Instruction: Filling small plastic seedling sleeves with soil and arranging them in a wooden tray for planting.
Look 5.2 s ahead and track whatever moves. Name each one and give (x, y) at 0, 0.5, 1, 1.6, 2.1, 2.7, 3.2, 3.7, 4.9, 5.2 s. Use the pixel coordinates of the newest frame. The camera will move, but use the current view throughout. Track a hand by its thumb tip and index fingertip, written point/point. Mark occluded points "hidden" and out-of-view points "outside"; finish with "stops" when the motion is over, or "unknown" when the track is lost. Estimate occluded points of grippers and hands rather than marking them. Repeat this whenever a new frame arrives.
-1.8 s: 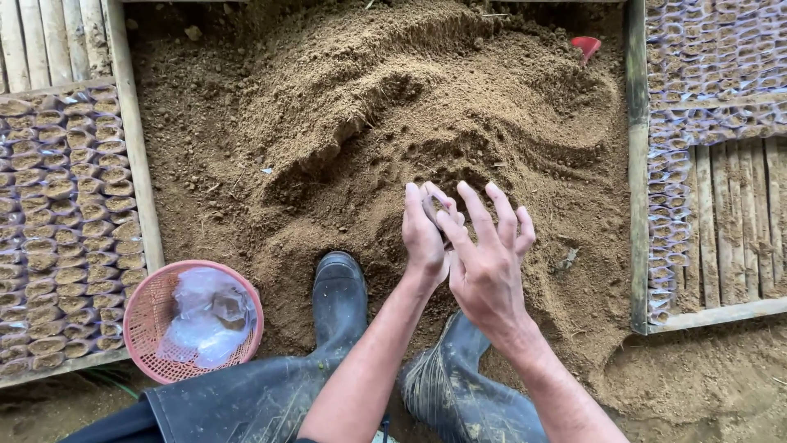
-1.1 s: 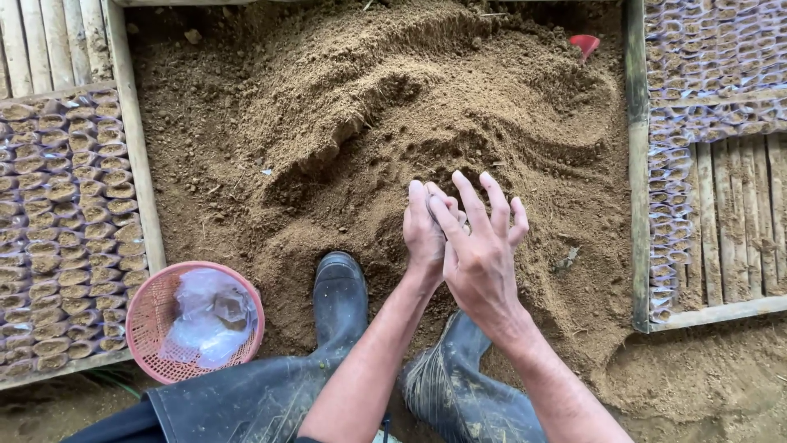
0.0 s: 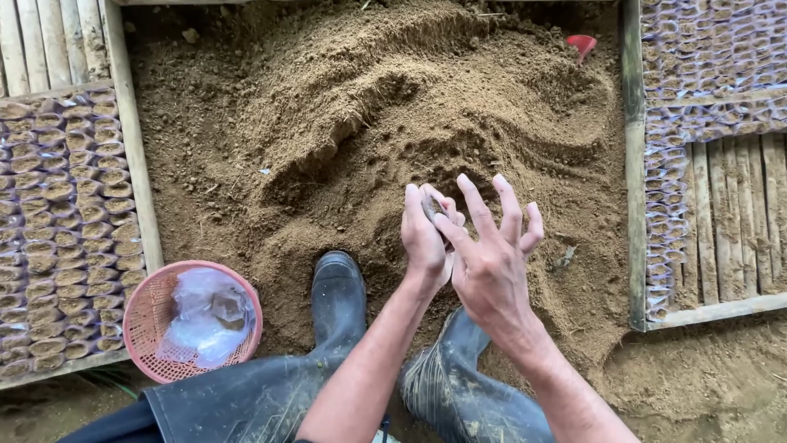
small plastic seedling sleeve: (432, 210) (434, 217) (438, 223) (444, 223) (470, 222) (536, 245) (724, 305) (695, 278) (692, 259) (693, 256)
left hand: (404, 184)/(440, 207) (408, 192)/(442, 215) (416, 192)/(450, 220) (420, 192)/(447, 221) (408, 208)/(463, 185) (470, 220)/(499, 208) (453, 190)/(462, 189) (457, 234)/(456, 193) (451, 235)/(449, 197) (452, 235)/(449, 198)
right hand: (469, 231)/(436, 220) (469, 229)/(443, 232) (480, 234)/(448, 232) (481, 229)/(444, 209) (463, 245)/(481, 184) (520, 271)/(525, 212) (710, 315)/(714, 293) (687, 287)/(690, 269) (684, 261)/(701, 240) (683, 261)/(704, 238)

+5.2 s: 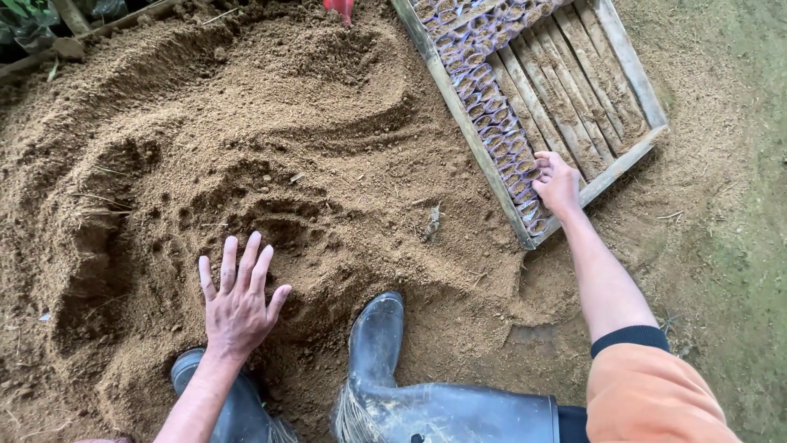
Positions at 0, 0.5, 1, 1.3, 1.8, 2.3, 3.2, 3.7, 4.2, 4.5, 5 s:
small plastic seedling sleeve: hidden hidden hidden hidden hidden hidden hidden hidden hidden outside (176, 422)
left hand: (288, 286)/(268, 249) (289, 285)/(269, 247) (289, 288)/(275, 253) (136, 315)/(201, 265) (106, 348)/(195, 291) outside outside outside outside outside outside/(146, 442)
right hand: (534, 181)/(539, 153) (536, 184)/(541, 152) (440, 188)/(426, 174) (191, 377)/(159, 349) (268, 303)/(221, 285) (260, 295)/(254, 257) (252, 291)/(251, 257) (252, 295)/(252, 260) (249, 298)/(250, 263) (220, 324)/(210, 300) (186, 397)/(162, 379)

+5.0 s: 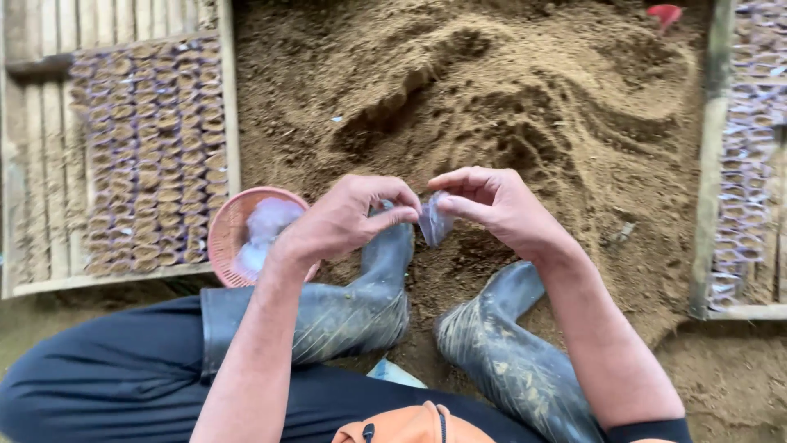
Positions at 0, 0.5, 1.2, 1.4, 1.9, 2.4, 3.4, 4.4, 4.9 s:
small plastic seedling sleeve: (434, 219) (477, 151) (473, 155) (468, 161) (427, 109) (470, 174) (463, 174) (469, 178) (467, 182)
left hand: (415, 217)/(419, 215) (448, 139)/(456, 141) (462, 147)/(454, 127) (457, 142)/(439, 114) (421, 100)/(414, 64) (465, 188)/(472, 181) (460, 202)/(462, 195) stops
right hand: (443, 210)/(434, 189) (491, 148)/(493, 143) (464, 165)/(469, 153) (461, 189)/(469, 142) (452, 190)/(480, 144) (490, 181)/(486, 157) (497, 200)/(487, 174) (505, 198)/(503, 157) (487, 200)/(484, 170)

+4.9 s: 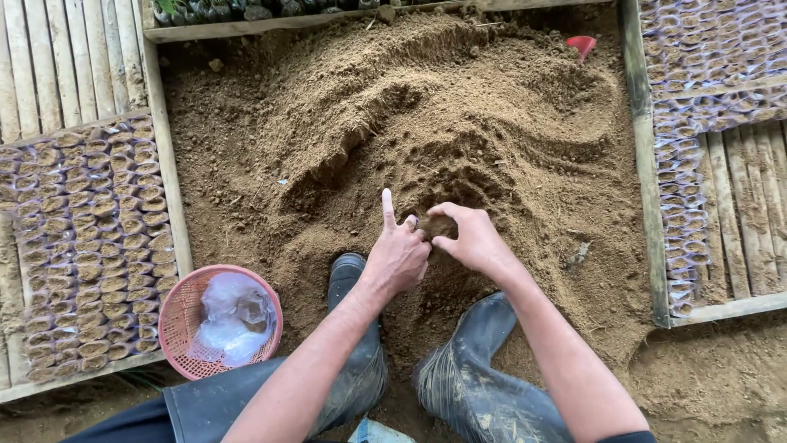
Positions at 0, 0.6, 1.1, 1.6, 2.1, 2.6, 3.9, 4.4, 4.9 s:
left hand: (417, 252)/(413, 244) (420, 239)/(418, 231) (424, 248)/(421, 239) (425, 250)/(418, 245) (423, 253)/(421, 234) (427, 248)/(426, 243) (399, 197)/(434, 219) (388, 212)/(428, 231) (386, 210)/(421, 226)
right hand: (438, 246)/(431, 218) (442, 235)/(416, 188) (443, 236)/(435, 214) (449, 234)/(430, 201) (438, 247)/(425, 217) (436, 234)/(434, 222) (405, 249)/(420, 221) (398, 255)/(412, 231) (391, 256)/(405, 226)

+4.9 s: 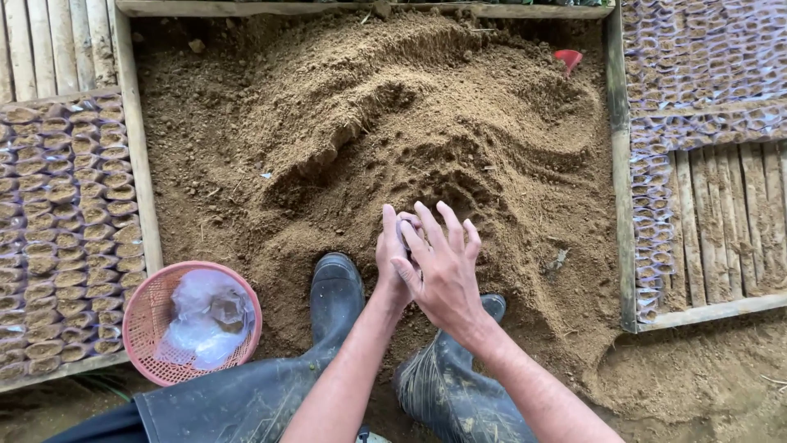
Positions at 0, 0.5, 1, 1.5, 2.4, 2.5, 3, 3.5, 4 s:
small plastic seedling sleeve: (403, 234) (362, 215) (378, 219) (410, 212) (415, 217) (416, 217) (414, 222) (413, 221) (387, 220)
left hand: (383, 209)/(418, 227) (329, 195)/(367, 209) (352, 196)/(383, 213) (384, 190)/(417, 205) (402, 191)/(430, 214) (399, 193)/(428, 215) (393, 195)/(425, 216) (394, 194)/(421, 215) (372, 193)/(394, 208)
right hand: (391, 257)/(404, 226) (408, 240)/(408, 212) (463, 199)/(452, 186) (435, 217)/(430, 176) (441, 228)/(413, 206) (438, 228)/(413, 207) (433, 225)/(424, 223) (437, 226)/(415, 218) (437, 222)/(415, 191)

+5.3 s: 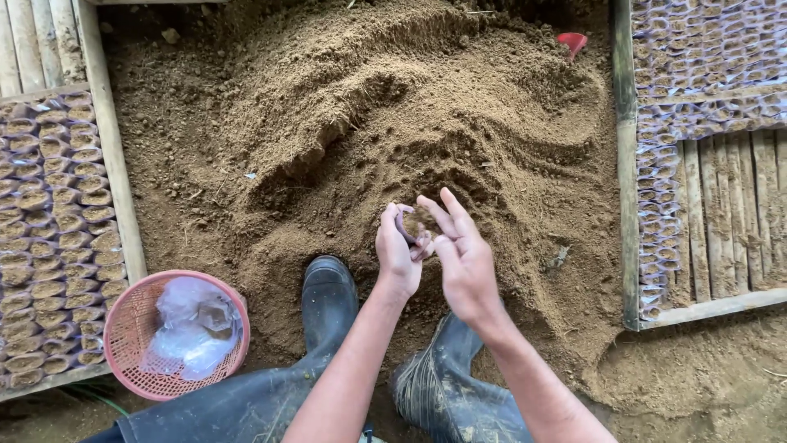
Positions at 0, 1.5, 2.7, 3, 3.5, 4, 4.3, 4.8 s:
small plastic seedling sleeve: (409, 226) (387, 220) (409, 218) stops
left hand: (391, 203)/(412, 212) (365, 191)/(394, 209) (394, 198)/(417, 208) (393, 198)/(418, 212) (394, 198)/(421, 216) (394, 195)/(426, 212) (390, 198)/(419, 220) (393, 199)/(422, 218)
right hand: (439, 240)/(441, 186) (443, 241)/(429, 199) (443, 224)/(428, 187) (427, 247)/(409, 213) (428, 249)/(407, 215) (441, 249)/(414, 217) (442, 244)/(415, 210) (425, 247)/(406, 217)

